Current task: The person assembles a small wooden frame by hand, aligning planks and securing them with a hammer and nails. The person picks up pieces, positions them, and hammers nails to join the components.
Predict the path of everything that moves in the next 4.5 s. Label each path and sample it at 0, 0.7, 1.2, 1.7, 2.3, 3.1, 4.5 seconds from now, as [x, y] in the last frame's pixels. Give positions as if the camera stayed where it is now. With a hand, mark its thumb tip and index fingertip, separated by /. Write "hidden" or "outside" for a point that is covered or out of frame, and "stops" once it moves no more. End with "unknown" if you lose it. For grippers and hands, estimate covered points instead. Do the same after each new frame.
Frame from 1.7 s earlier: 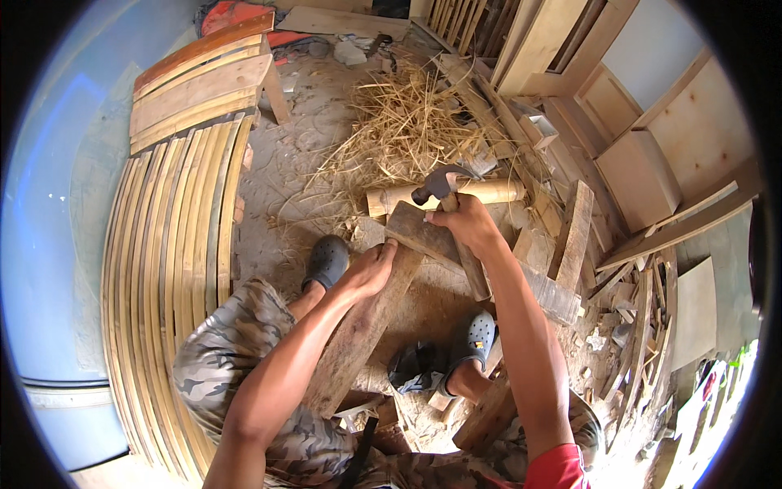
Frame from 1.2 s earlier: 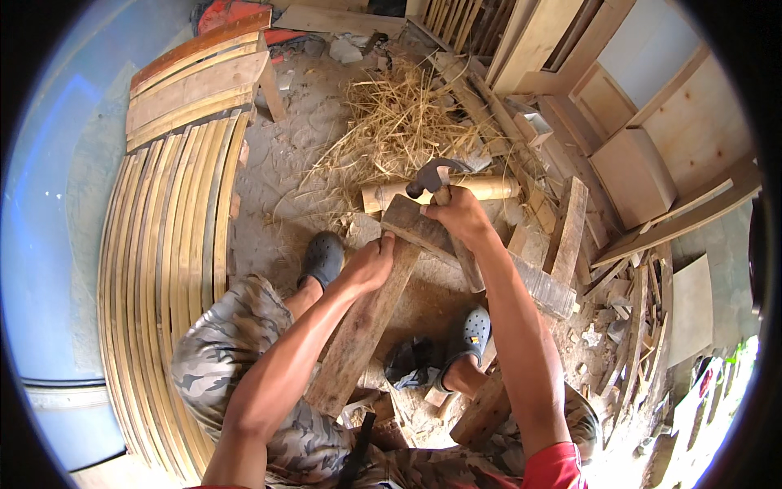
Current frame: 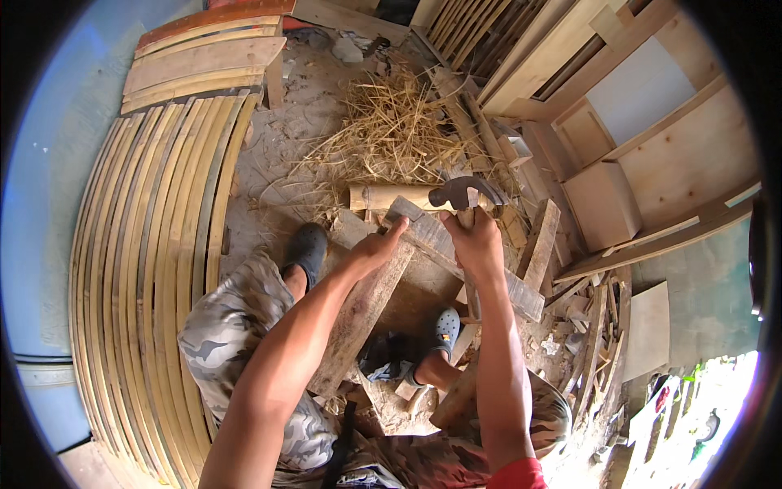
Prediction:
claw hammer with wooden handle: [467, 229] [456, 239] [447, 234] [444, 232] [465, 237] [460, 234] [457, 237]
left hand: [406, 217]/[390, 237] [406, 209]/[388, 218] [406, 210]/[375, 209] [401, 206]/[374, 211] [405, 207]/[390, 217] [411, 213]/[391, 219] [385, 201]/[365, 216]
right hand: [445, 214]/[463, 215] [425, 230]/[450, 221] [417, 229]/[444, 221] [422, 222]/[442, 219] [443, 219]/[456, 222] [446, 215]/[458, 215] [437, 231]/[458, 217]

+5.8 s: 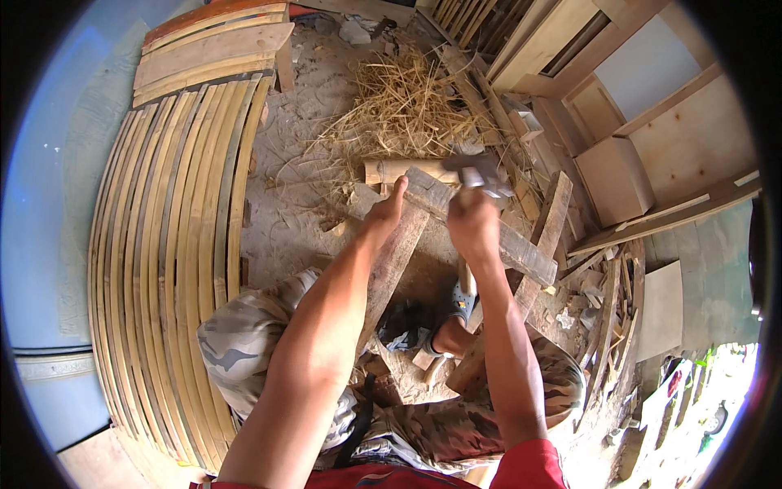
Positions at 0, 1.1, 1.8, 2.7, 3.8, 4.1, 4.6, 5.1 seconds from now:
short gray wooden crosspiece: [480, 227] [479, 226] [475, 225] [464, 227] [467, 226] [472, 225] stops
left hand: [404, 178]/[388, 203] [399, 179]/[386, 200] [392, 172]/[377, 194] [431, 167]/[403, 171] [376, 155]/[356, 189] [404, 210]/[378, 211] [403, 177]/[381, 192] [405, 183]/[392, 206]
right hand: [456, 201]/[466, 189] [455, 196]/[467, 187] [457, 203]/[470, 208] [457, 213]/[463, 213] [462, 210]/[464, 214] [467, 209]/[470, 211] [463, 203]/[471, 211] [454, 189]/[467, 197]

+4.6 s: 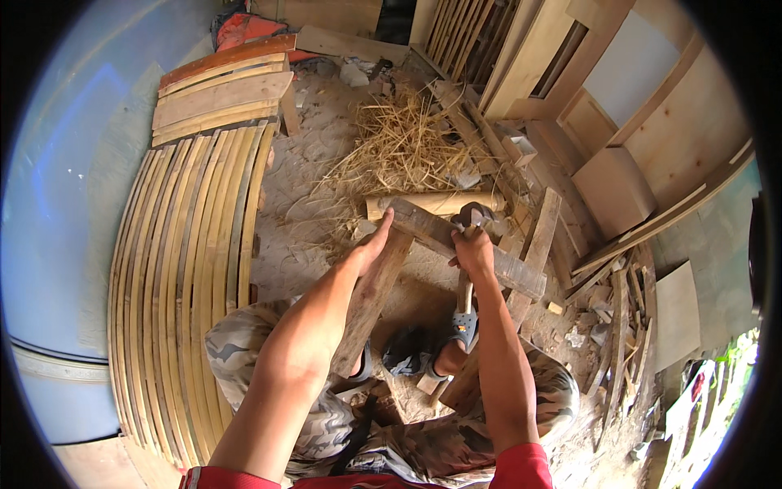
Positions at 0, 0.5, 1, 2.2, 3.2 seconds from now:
claw hammer with wooden handle: [469, 248] [460, 226] [445, 241] [464, 228] [444, 243]
left hand: [393, 209]/[379, 225] [397, 215]/[391, 238] [398, 215]/[391, 240] [394, 218]/[386, 248] [393, 215]/[386, 244]
right hand: [453, 230]/[463, 238] [438, 216]/[453, 223] [436, 224]/[446, 222] [445, 213]/[448, 202] [434, 230]/[441, 225]

